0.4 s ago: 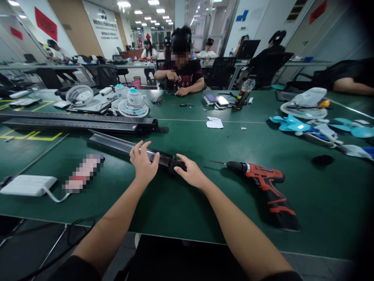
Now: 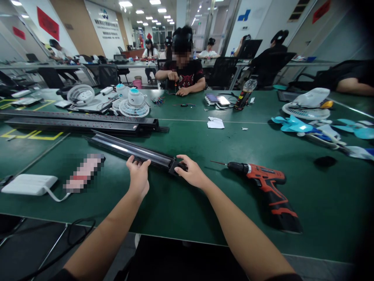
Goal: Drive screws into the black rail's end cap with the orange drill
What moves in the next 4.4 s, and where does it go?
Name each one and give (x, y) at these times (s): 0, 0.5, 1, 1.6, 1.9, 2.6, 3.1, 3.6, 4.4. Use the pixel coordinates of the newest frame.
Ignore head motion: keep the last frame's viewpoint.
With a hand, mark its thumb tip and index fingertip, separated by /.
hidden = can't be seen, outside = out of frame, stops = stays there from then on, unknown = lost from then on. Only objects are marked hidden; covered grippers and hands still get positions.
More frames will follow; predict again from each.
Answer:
left hand: (148, 160)/(134, 154) (143, 161)/(138, 158) (139, 155)/(152, 150) (147, 149)/(157, 149) (149, 148)/(157, 151) (152, 149)/(158, 151) (153, 149)/(158, 151) (152, 149)/(157, 152) (149, 148)/(157, 150)
right hand: (175, 169)/(175, 158) (173, 166)/(174, 157) (173, 161)/(175, 157) (179, 157)/(179, 158) (179, 158)/(183, 158) (179, 162)/(182, 160) (180, 161)/(182, 159) (179, 159)/(182, 158) (187, 146)/(187, 153)

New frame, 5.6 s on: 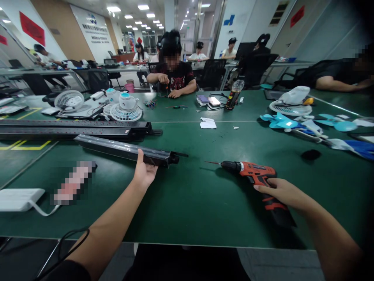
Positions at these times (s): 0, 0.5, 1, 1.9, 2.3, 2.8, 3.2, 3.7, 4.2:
orange cordless drill: (257, 176) (257, 174) (259, 162) (257, 152) (254, 156) (258, 159) (254, 161) (241, 163) (234, 164)
right hand: (252, 181)/(263, 187) (255, 181)/(255, 182) (254, 170)/(250, 170) (263, 155)/(240, 155) (257, 157)/(236, 162) (260, 162)/(242, 162) (244, 164)/(237, 158) (224, 168)/(222, 161) (217, 170)/(212, 171)

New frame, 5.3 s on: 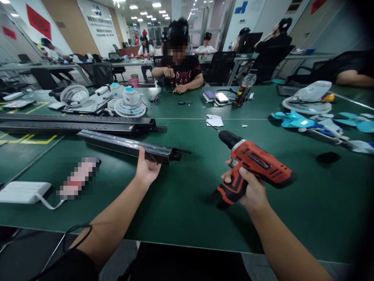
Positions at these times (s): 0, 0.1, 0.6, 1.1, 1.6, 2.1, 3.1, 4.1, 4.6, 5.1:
orange cordless drill: (249, 164) (248, 164) (244, 167) (227, 174) (225, 174) (224, 174) (225, 175) stops
right hand: (238, 166)/(230, 164) (245, 165)/(231, 164) (245, 166)/(229, 165) (227, 175)/(212, 179) (224, 175)/(211, 178) (224, 174)/(210, 178) (225, 167)/(207, 176) (223, 173)/(208, 180) (226, 175)/(210, 173) (224, 175)/(210, 177)

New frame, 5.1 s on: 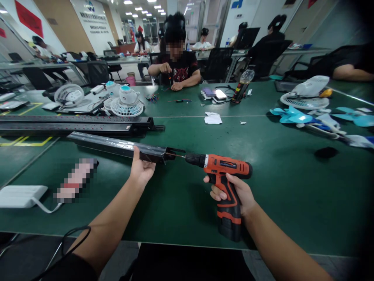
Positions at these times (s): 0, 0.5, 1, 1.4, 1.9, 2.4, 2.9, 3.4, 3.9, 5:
orange cordless drill: (224, 176) (224, 172) (222, 165) (222, 169) stops
right hand: (224, 174)/(210, 175) (224, 168)/(211, 170) (220, 161)/(208, 164) (221, 166)/(208, 170) (222, 166)/(208, 169) (224, 166)/(211, 171) (225, 166)/(210, 170) (226, 167)/(212, 173) (221, 168)/(208, 177) (218, 169)/(206, 176)

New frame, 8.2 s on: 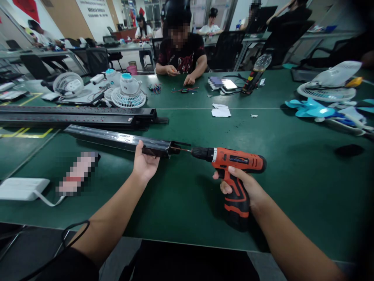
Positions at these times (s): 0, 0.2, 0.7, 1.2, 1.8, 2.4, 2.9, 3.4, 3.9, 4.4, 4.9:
right hand: (225, 166)/(216, 176) (225, 166)/(216, 176) (225, 166)/(216, 176) (226, 166)/(215, 176) (226, 166)/(215, 176) (227, 167)/(216, 176) (231, 165)/(218, 175) (229, 166)/(216, 175) (230, 159)/(219, 173) (228, 162)/(217, 174) (228, 165)/(217, 175)

